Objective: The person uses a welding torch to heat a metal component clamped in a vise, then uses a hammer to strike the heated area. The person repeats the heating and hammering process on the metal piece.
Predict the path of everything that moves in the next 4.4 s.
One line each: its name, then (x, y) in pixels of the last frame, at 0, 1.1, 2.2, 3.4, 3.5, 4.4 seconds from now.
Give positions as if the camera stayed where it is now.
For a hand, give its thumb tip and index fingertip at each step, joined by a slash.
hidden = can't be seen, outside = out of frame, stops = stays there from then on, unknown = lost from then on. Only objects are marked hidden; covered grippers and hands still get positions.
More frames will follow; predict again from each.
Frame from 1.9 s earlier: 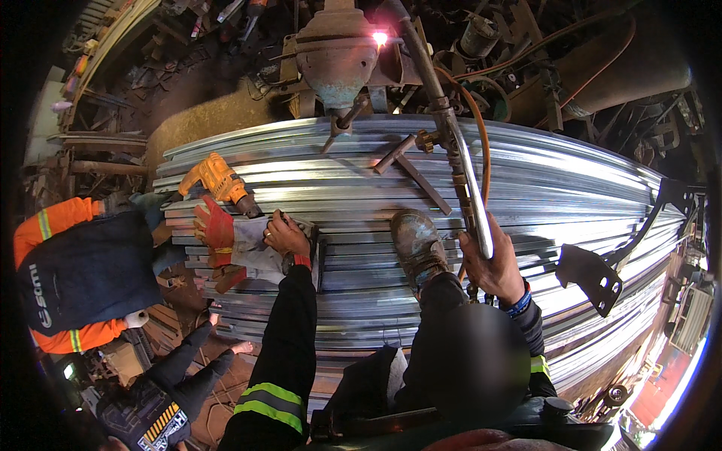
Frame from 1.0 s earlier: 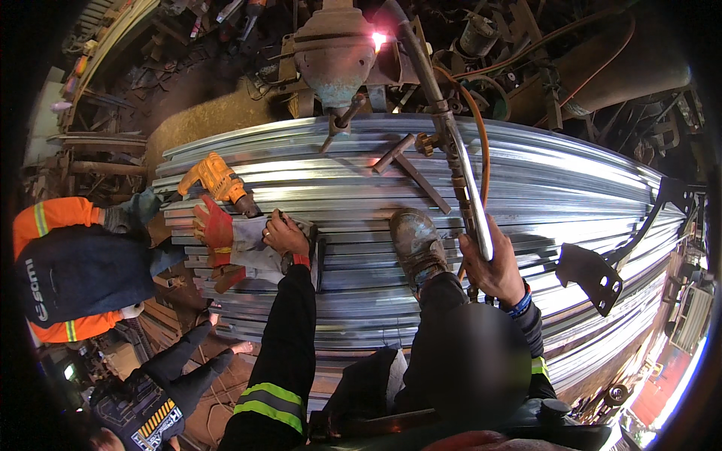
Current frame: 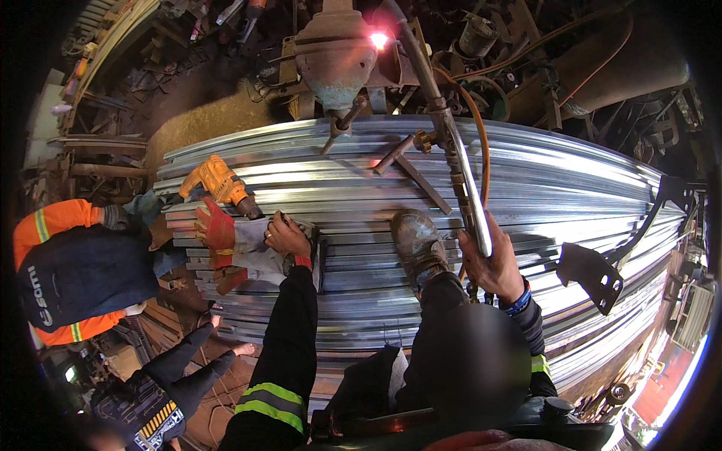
left hand: (286, 214)/(277, 211) (285, 216)/(276, 212) (286, 215)/(276, 211) (285, 215)/(276, 211) (285, 216)/(276, 212) (426, 265)/(424, 252)

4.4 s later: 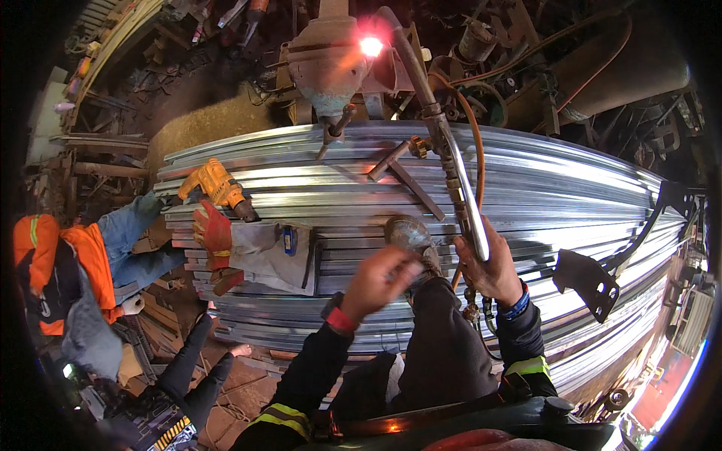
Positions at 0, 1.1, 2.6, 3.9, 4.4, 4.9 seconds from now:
gas welding torch: (446, 150) (561, 286) (533, 223) (506, 141) stops
hammer with steel tube handle: (410, 180) (410, 180) (410, 180) (499, 93) (475, 72) (456, 66)
left hand: (416, 271)/(415, 257) (560, 276)/(556, 255) (343, 274)/(341, 265) (322, 168)/(314, 154) stops
right hand: (457, 247)/(462, 213) (553, 325)/(532, 304) (515, 245)/(519, 250) (536, 96)/(532, 100) (508, 60)/(504, 66) (488, 55)/(487, 61)

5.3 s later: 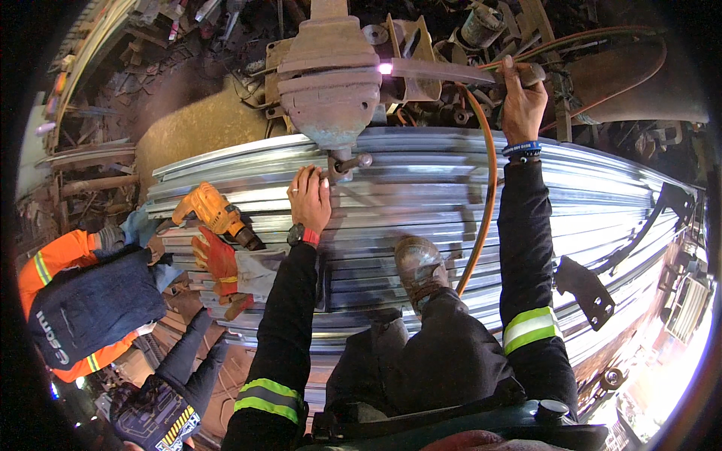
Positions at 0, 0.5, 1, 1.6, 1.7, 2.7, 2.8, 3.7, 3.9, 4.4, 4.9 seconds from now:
hammer with steel tube handle: (465, 74) (455, 77) (456, 76) (460, 76) (460, 76) (456, 75) (455, 75) (456, 78) (451, 73) (461, 67) (464, 92)
left hand: (325, 182)/(318, 169) (324, 183)/(317, 169) (325, 183)/(318, 169) (325, 183)/(318, 169) (325, 183)/(318, 170) (324, 182)/(317, 169) (324, 183)/(317, 170) (340, 190)/(308, 165) (362, 164)/(352, 142) (368, 150)/(364, 144) (367, 149)/(363, 142)
right hand: (506, 62)/(504, 69) (497, 67)/(496, 71) (498, 67)/(497, 71) (501, 65)/(500, 71) (501, 65)/(499, 69) (499, 63)/(497, 68) (500, 64)/(497, 68) (498, 63)/(495, 68) (491, 64)/(487, 63) (502, 66)/(505, 64) (507, 99)/(507, 98)

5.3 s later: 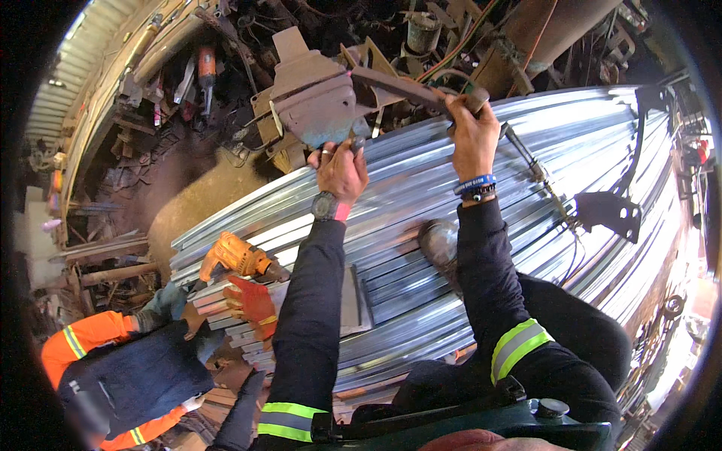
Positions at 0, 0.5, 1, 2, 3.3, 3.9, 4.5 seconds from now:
hammer with steel tube handle: (420, 95) (418, 95) (418, 105) (404, 134) (418, 180) (550, 250) (498, 182)
left hand: (361, 149)/(356, 143) (360, 156)/(359, 155) (361, 189)/(357, 179) (367, 190)/(360, 176) (362, 178)/(365, 174) (349, 153)/(342, 150) (365, 175)/(359, 177)
right hand: (451, 101)/(453, 98) (458, 121)/(445, 106) (472, 139)/(453, 127) (428, 179)/(442, 171) (432, 255)/(449, 233) (529, 244)/(529, 249) (486, 185)/(483, 179)

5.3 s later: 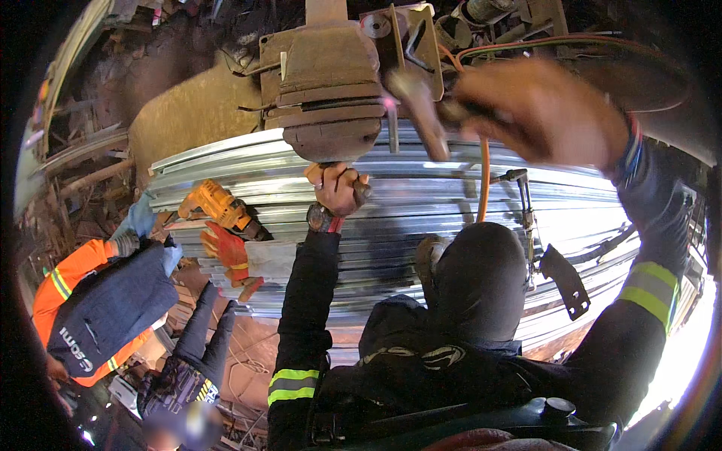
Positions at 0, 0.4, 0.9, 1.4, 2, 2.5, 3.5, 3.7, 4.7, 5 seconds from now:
hammer with steel tube handle: (446, 113) (541, 115) (530, 174) (544, 178) (415, 259) (400, 229) (403, 196) (405, 194) (417, 245) (535, 153)
left hand: (362, 174)/(355, 175) (362, 187)/(353, 189) (361, 207)/(352, 204) (364, 203)/(352, 205) (359, 172)/(353, 174) (362, 176)/(352, 178) (359, 186)/(348, 188) (360, 186)/(348, 189) (363, 175)/(352, 174) (358, 177)/(351, 177)
right hand: (480, 133)/(468, 104) (537, 106)/(530, 106) (529, 158)/(522, 162) (558, 170)/(539, 167) (391, 317)/(394, 307) (393, 293)/(395, 276) (404, 248)/(410, 233) (406, 248)/(412, 232) (418, 296)/(413, 285) (537, 168)/(532, 143)

